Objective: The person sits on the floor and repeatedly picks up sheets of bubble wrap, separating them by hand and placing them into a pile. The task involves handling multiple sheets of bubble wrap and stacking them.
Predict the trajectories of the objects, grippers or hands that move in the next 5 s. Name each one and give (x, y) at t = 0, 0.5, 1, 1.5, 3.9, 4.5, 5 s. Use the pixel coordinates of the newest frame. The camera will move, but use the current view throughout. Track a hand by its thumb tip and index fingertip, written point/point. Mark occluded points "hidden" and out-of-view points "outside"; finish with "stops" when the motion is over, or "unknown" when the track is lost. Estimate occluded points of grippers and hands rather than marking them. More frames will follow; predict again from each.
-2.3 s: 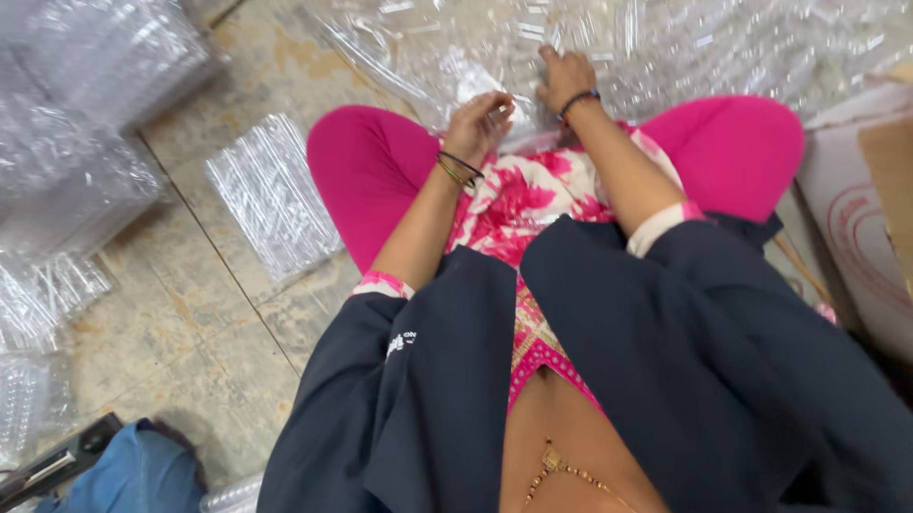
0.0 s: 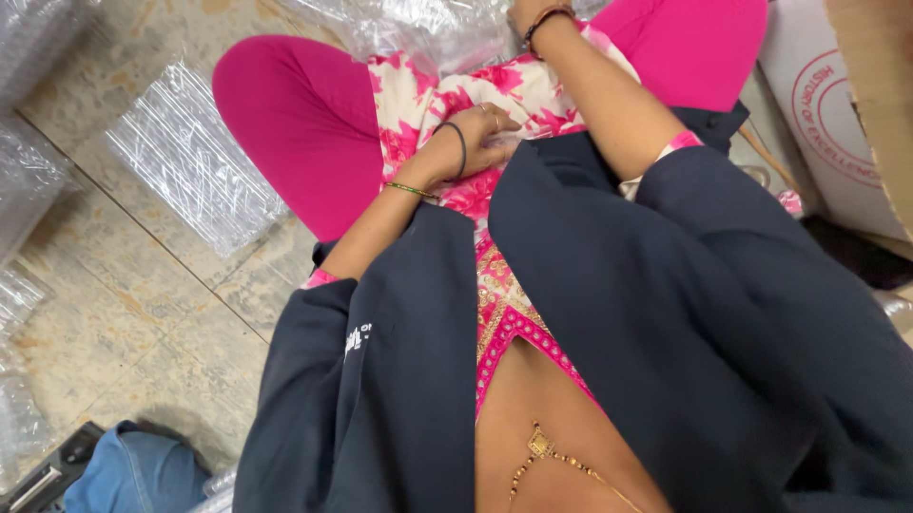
short stack of clear plastic cups: hidden (503, 0) outside (462, 11) (453, 6) (441, 8) outside
left hand: (513, 148)/(515, 121) outside outside (413, 5)/outside outside outside outside
right hand: (496, 2)/(513, 8) outside (506, 16)/(504, 2) outside outside outside (518, 27)/outside

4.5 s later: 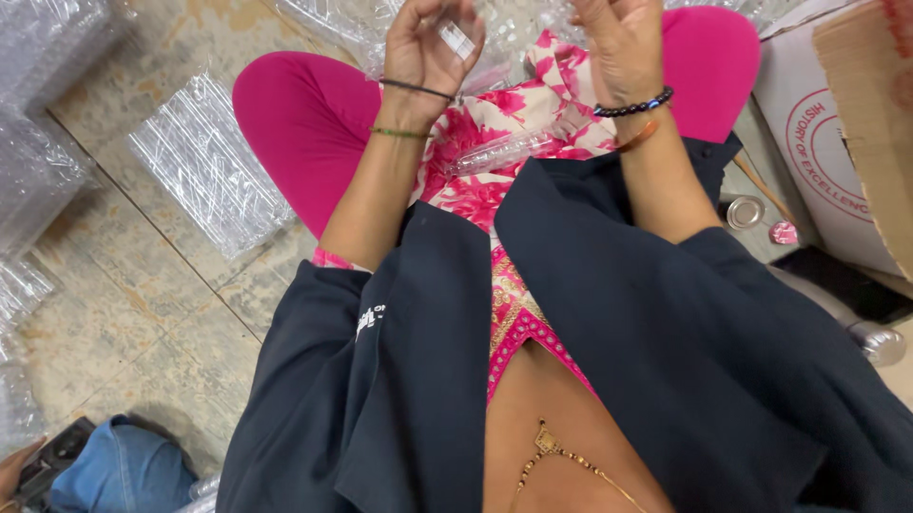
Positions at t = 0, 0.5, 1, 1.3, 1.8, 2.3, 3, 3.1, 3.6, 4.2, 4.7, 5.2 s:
long stack of clear plastic cups: (499, 151) (499, 151) (499, 151) (499, 151) (499, 151) (499, 151) (499, 151) (499, 151) (499, 151) (540, 113) (505, 85) (475, 114)
short stack of clear plastic cups: (455, 38) (500, 29) (460, 7) outside (469, 3) (448, 15) (433, 55) (451, 58) (437, 49) hidden hidden hidden
left hand: outside/(447, 4) (505, 26)/(501, 4) unknown
right hand: outside (526, 59)/(559, 2) unknown

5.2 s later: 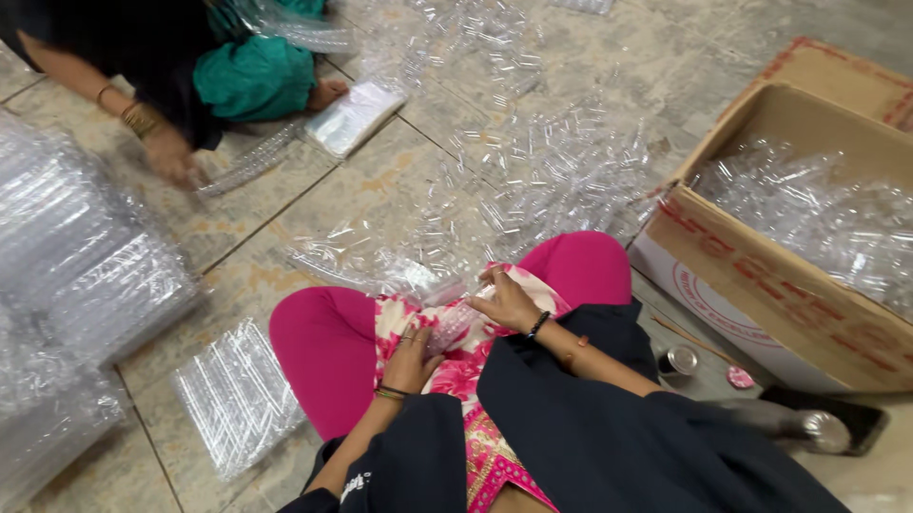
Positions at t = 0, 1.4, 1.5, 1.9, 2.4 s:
long stack of clear plastic cups: (454, 325) (485, 339) stops
left hand: (445, 353)/(431, 322) (449, 275)/(449, 269) (449, 268)/(450, 263) (455, 254)/(459, 252) (436, 255)/(434, 253)
right hand: (469, 302)/(483, 277) (500, 262)/(501, 230) (499, 249)/(502, 225) (465, 270)/(475, 250) (490, 270)/(492, 251)

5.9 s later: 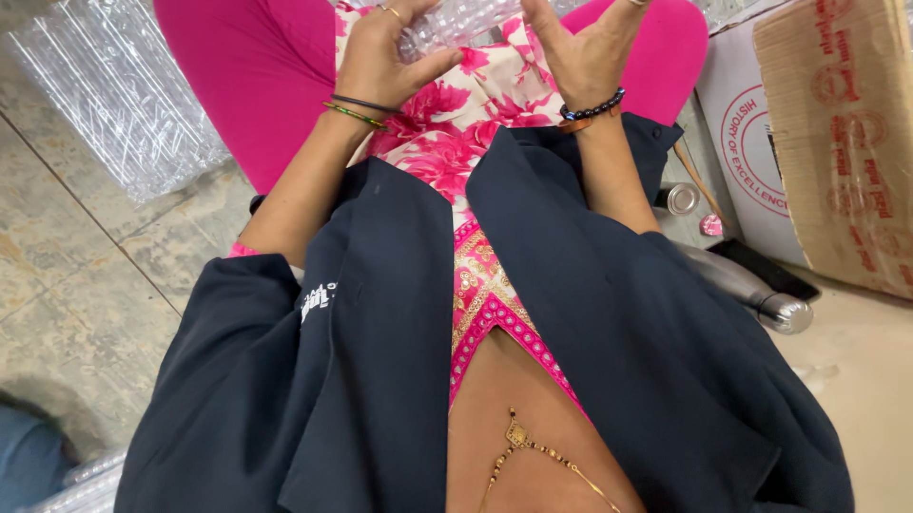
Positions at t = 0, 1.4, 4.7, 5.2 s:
long stack of clear plastic cups: (456, 24) outside hidden hidden
right hand: (536, 11)/outside (466, 43)/outside unknown

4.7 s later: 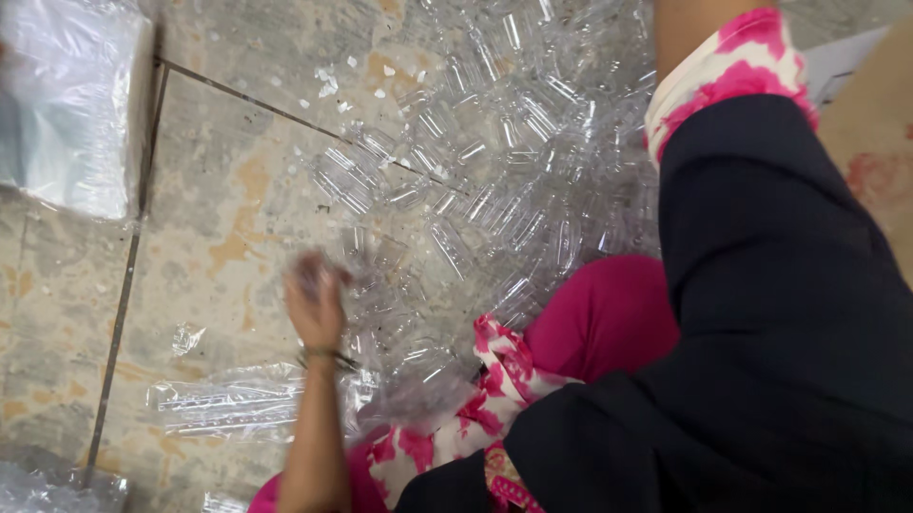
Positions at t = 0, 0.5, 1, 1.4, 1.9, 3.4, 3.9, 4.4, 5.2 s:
stack of clear plastic cups: hidden hidden hidden hidden (416, 307) outside outside outside outside
left hand: (331, 270)/(316, 248) (402, 23)/(385, 27) (406, 17)/(460, 16) (399, 149)/(421, 142) (351, 264)/(409, 227) outside/(371, 491) outside outside (456, 504)/outside

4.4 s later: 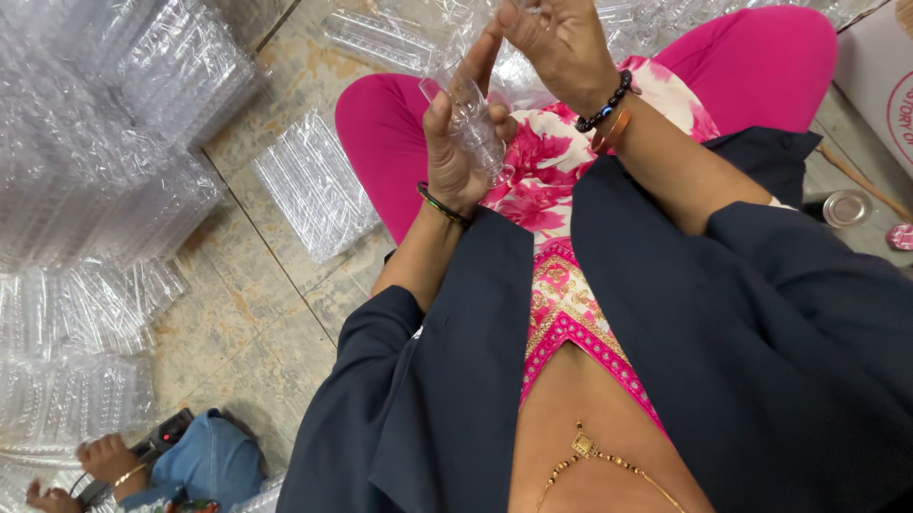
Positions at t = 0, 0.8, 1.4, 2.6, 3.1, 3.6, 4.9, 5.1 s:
stack of clear plastic cups: (471, 121) (504, 87) (542, 157) (556, 172) stops
short stack of clear plastic cups: hidden hidden hidden hidden (569, 48) (539, 59) (538, 43) (523, 47)
left hand: (437, 93)/(487, 41) (527, 108)/(502, 39) (555, 153)/(546, 109) (545, 89)/(547, 75) (529, 36)/(538, 41) (498, 40)/(515, 41) (536, 82)/(510, 56) (513, 63)/(470, 37)

